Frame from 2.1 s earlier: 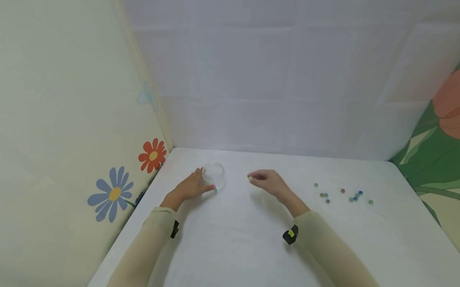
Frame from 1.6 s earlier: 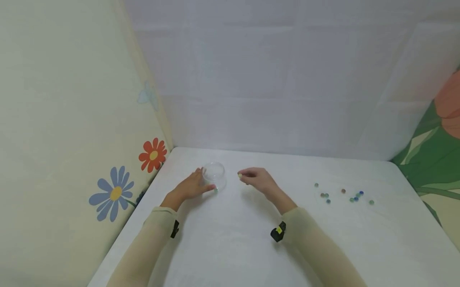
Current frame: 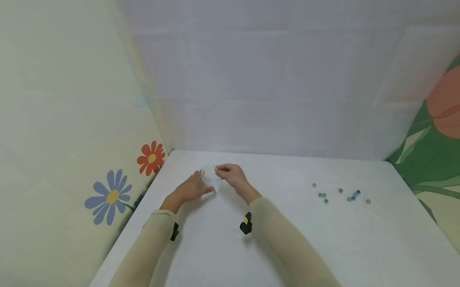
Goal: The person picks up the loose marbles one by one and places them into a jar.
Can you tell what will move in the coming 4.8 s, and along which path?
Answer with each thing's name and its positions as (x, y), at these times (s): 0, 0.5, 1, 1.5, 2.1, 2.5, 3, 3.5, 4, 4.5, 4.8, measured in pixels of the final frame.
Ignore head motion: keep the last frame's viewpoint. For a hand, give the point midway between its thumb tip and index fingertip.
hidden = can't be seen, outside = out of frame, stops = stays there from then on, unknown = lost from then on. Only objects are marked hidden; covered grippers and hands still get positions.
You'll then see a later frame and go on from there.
right hand: (207, 171) (211, 172) (224, 181) (244, 184) (275, 188) (298, 193) (323, 198) (355, 199) (366, 200) (360, 202) (359, 202)

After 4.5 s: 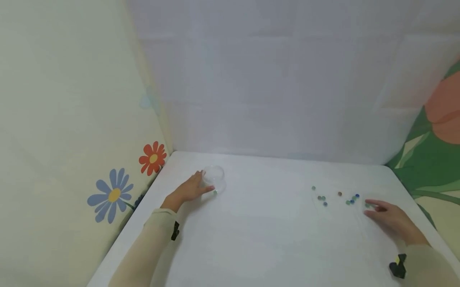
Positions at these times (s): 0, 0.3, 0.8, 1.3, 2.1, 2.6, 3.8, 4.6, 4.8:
grey-green glass marble: (367, 205) (367, 205) (369, 204) (372, 204) (358, 197) (350, 195) (322, 187) (299, 183) (295, 183)
right hand: (359, 205) (358, 205) (361, 205) (367, 205) (354, 198) (343, 196) (314, 187) (291, 186) (287, 185)

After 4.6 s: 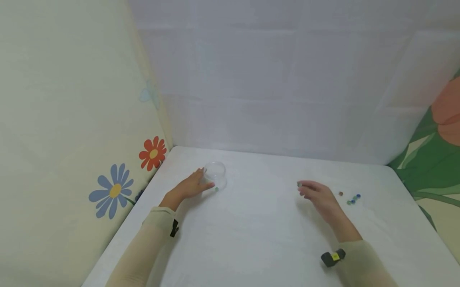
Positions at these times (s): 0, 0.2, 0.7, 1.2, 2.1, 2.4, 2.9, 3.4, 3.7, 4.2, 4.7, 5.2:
grey-green glass marble: (299, 183) (295, 183) (279, 181) (265, 178) (237, 171) (227, 169) (218, 167) (221, 178) (223, 186) stops
right hand: (291, 185) (288, 184) (272, 183) (257, 179) (228, 173) (218, 171) (210, 169) (211, 170) (215, 173) (236, 180) (273, 183) (299, 181)

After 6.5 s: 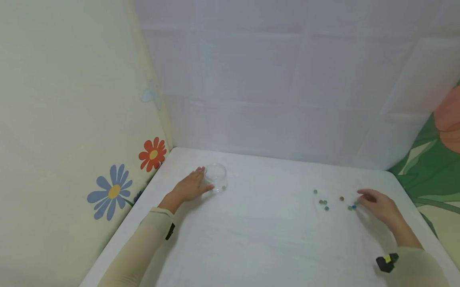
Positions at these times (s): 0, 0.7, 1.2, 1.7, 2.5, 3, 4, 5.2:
dark blue glass marble: (360, 201) (360, 201) (360, 201) (360, 201) (360, 200) (363, 198) (348, 192) (326, 193)
right hand: (352, 195) (359, 200) (356, 200) (355, 201) (353, 202) (357, 200) (339, 193) (314, 193)

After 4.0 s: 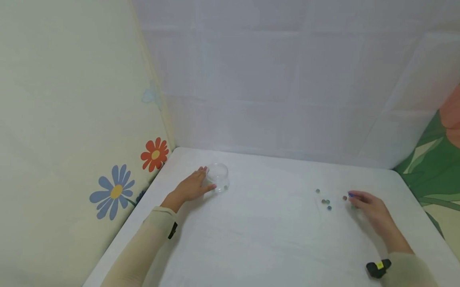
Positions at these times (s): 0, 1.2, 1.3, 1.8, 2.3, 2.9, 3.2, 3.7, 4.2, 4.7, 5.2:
dark blue glass marble: (351, 195) (326, 195) (324, 195) (310, 197) (297, 194) (283, 190) (274, 188) (259, 182) (244, 174) (231, 170) (225, 169)
right hand: (343, 195) (316, 194) (313, 195) (300, 197) (287, 194) (275, 191) (266, 189) (250, 184) (234, 176) (222, 173) (217, 170)

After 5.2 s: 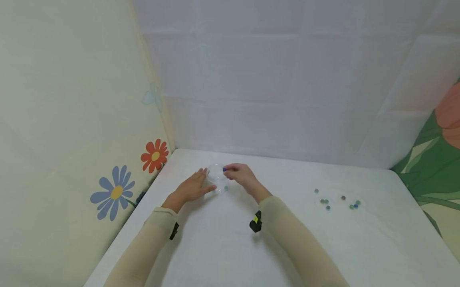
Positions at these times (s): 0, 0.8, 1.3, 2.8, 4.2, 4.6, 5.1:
dark blue glass marble: (224, 169) (224, 181) (224, 189) stops
right hand: (216, 171) (215, 170) (222, 174) (286, 190) (323, 205) stops

